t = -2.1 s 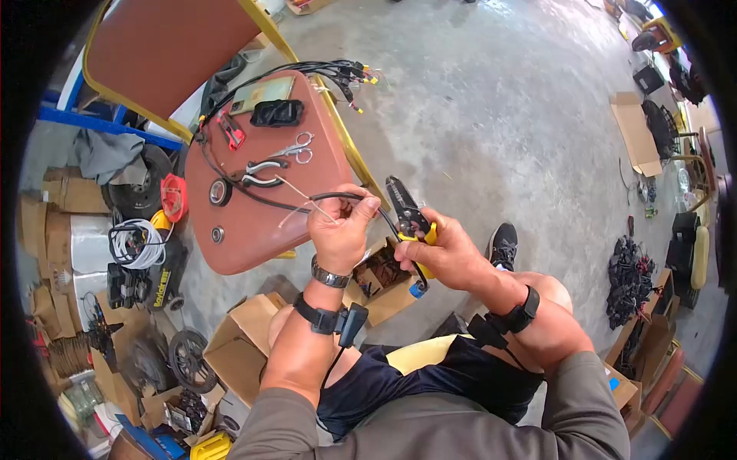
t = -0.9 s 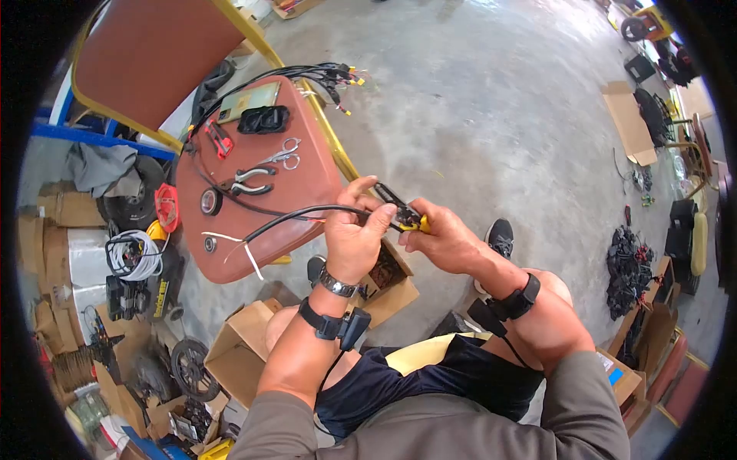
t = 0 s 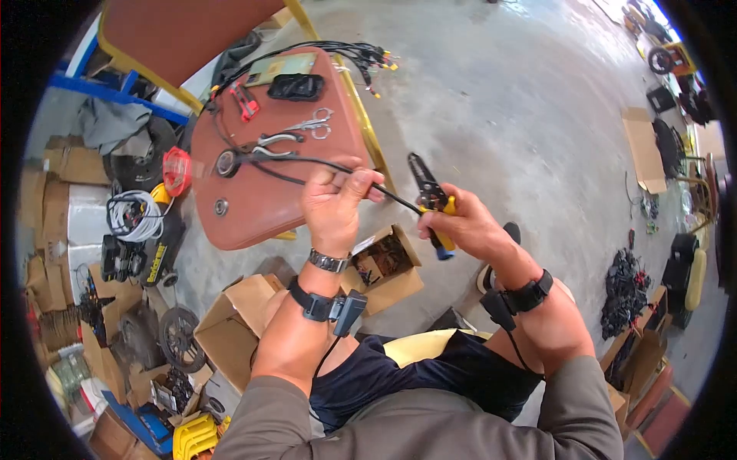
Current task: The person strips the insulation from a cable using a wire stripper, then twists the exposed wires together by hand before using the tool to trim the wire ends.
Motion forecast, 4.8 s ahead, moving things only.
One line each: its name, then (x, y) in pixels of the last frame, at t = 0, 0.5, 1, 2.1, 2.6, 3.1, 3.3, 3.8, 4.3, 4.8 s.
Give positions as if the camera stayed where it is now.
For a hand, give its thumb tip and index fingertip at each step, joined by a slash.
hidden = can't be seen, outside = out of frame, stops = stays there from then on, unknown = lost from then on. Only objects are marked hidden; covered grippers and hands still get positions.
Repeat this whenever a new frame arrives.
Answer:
yellow-handled wire stripper: (434, 200) (424, 219) (428, 214) (437, 226) (435, 230) (403, 185) (371, 189) (306, 172) (312, 169) (312, 169)
short black cable with blue connector: (363, 178) (379, 180) (359, 181) (389, 232) (417, 235) (408, 246) (394, 258) (390, 247) (394, 194) (444, 239)
left hand: (363, 171)/(361, 162) (390, 195)/(392, 191) (357, 184)/(376, 197) (323, 189)/(338, 179) (377, 218)/(396, 217) (396, 249)/(413, 246) (390, 250)/(406, 251) (381, 241)/(393, 233) (391, 217)/(398, 213) (432, 212)/(438, 204)
right hand: (423, 220)/(421, 209) (416, 239)/(418, 230) (418, 234)/(419, 225) (451, 238)/(452, 229) (445, 244)/(446, 232) (404, 206)/(397, 185) (368, 206)/(357, 180) (313, 190)/(297, 167) (414, 189)/(406, 184) (483, 232)/(477, 226)

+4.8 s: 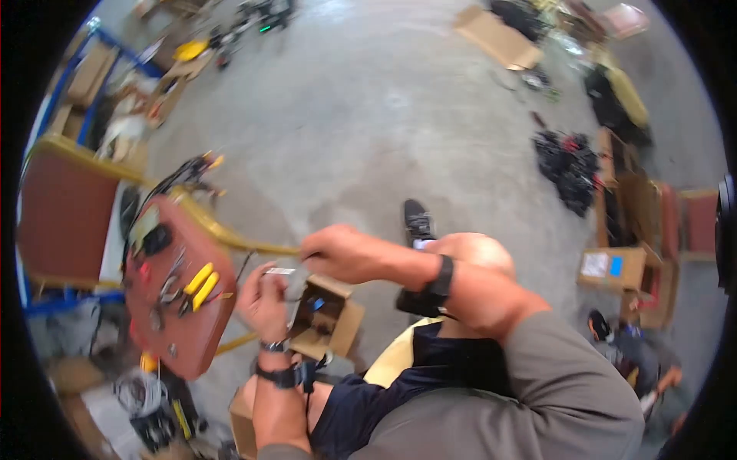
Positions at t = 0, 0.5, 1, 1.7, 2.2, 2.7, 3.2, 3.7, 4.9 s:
short black cable with blue connector: (288, 287) (271, 279) (272, 278) (276, 278) (274, 276) (269, 285) (271, 302) (278, 285) (273, 275)
left hand: (268, 274)/(270, 264) (271, 276)/(271, 267) (282, 280)/(277, 268) (283, 281)/(275, 271) (280, 279)/(275, 270) (262, 276)/(267, 272) (262, 275)/(275, 274) (277, 275)/(290, 278) (272, 269)/(283, 274)
right hand: (311, 261)/(307, 258) (292, 266)/(292, 265) (283, 257)/(280, 257) (285, 256)/(286, 257) (285, 253)/(282, 254) (274, 253)/(274, 253) (276, 254)/(271, 252) (280, 254)/(276, 253) (291, 267)/(290, 270)

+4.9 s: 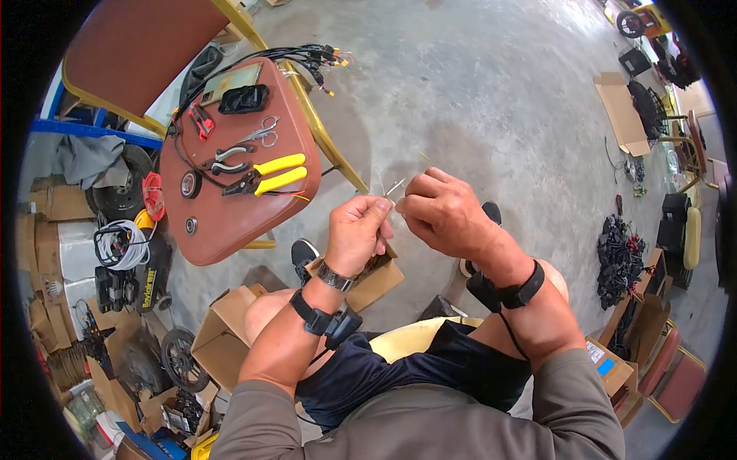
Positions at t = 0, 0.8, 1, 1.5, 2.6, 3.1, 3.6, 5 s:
short black cable with blue connector: (386, 207) (383, 200) (386, 201) (382, 204) (366, 223) (343, 237) (350, 248) (315, 249)
left hand: (385, 201)/(391, 211) (385, 201)/(388, 205) (386, 204)/(389, 204) (381, 207)/(382, 201) (358, 222)/(367, 221) (339, 234)/(345, 230) (341, 240)/(347, 236) (313, 249)/(314, 243)
right hand: (415, 211)/(417, 213) (409, 204)/(407, 195) (403, 211)/(401, 209) (403, 211)/(404, 210) (387, 216)/(387, 216) (362, 244)/(362, 242) (359, 260)/(359, 259) (373, 245)/(374, 244)

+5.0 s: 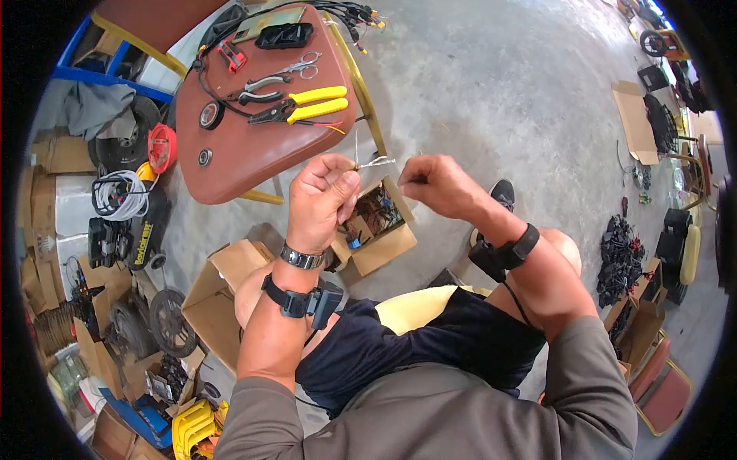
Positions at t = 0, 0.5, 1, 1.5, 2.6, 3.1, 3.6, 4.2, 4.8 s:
short black cable with blue connector: (354, 175) (327, 217) (380, 178) (402, 171) (399, 170) (393, 165) (388, 160) stops
left hand: (353, 173)/(353, 169) (334, 176)/(338, 172) (371, 175)/(379, 175) (398, 173)/(404, 169) (392, 172)/(398, 168) (387, 161)/(388, 153) (383, 159)/(387, 154) stops
right hand: (407, 187)/(408, 187) (391, 204)/(384, 201) (409, 182)/(401, 167) (427, 157)/(423, 159) (425, 159)/(415, 142) (403, 177)/(399, 174) (408, 170)/(403, 168) (410, 163)/(411, 162) (406, 169)/(404, 167)

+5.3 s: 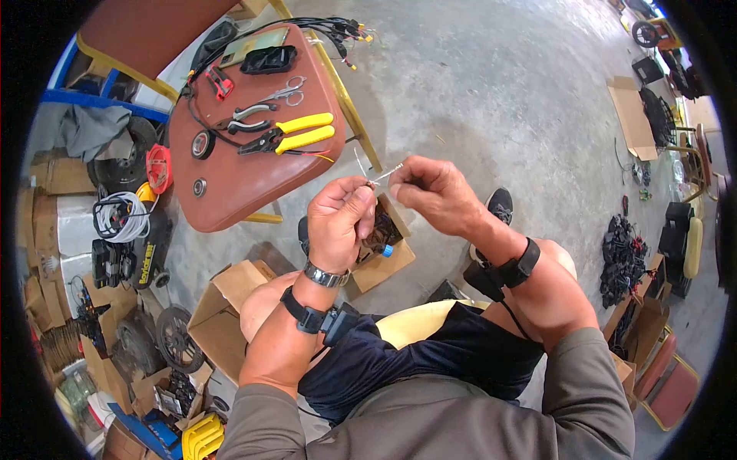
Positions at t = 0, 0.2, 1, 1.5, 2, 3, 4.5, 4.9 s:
short black cable with blue connector: (372, 190) (372, 194) (368, 192) (372, 186) (386, 197) (375, 191) stops
left hand: (364, 190)/(369, 184) (367, 190)/(368, 185) (361, 188)/(364, 182) (368, 187)/(370, 182) (385, 199)/(387, 195) (370, 191)/(371, 184) (364, 189)/(371, 187) (360, 184)/(368, 185)
right hand: (396, 191)/(394, 190) (383, 210)/(380, 211) (386, 204)/(385, 205) (401, 199)/(399, 194) (403, 188)/(405, 189) (390, 202)/(391, 206) (395, 200)/(392, 203) (384, 211)/(380, 214)

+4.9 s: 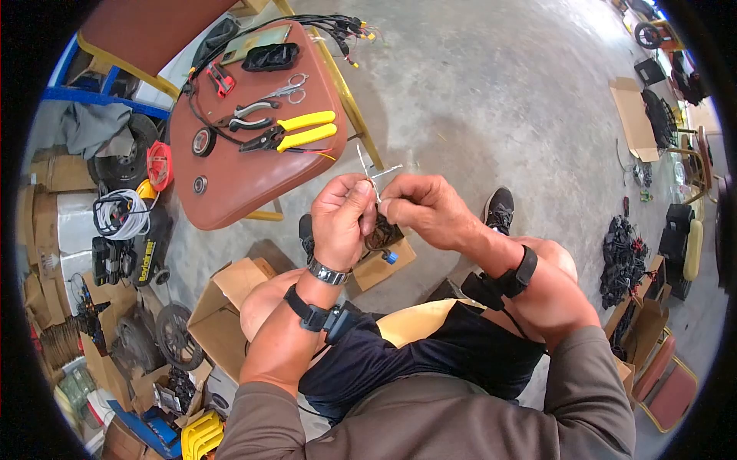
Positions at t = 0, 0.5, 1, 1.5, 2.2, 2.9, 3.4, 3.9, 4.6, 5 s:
short black cable with blue connector: (373, 189) (373, 186) (376, 201) (397, 211) (427, 211) (431, 212) (431, 207) (422, 204) (411, 209) (413, 211)
left hand: (362, 183)/(370, 184) (365, 184)/(371, 184) (370, 187)/(374, 184) (380, 168)/(385, 171) (405, 140)/(408, 140) (411, 148)/(417, 153) (410, 149)/(420, 144) (403, 149)/(410, 142) (384, 153)/(390, 146) (384, 150)/(387, 148)
right hand: (386, 210)/(383, 213) (404, 180)/(406, 183) (390, 200)/(387, 197) (423, 174)/(412, 168) (448, 178)/(450, 168) (457, 173)/(454, 165) (449, 174)/(445, 169) (440, 151)/(445, 150) (426, 176)/(429, 171) (429, 178)/(429, 171)

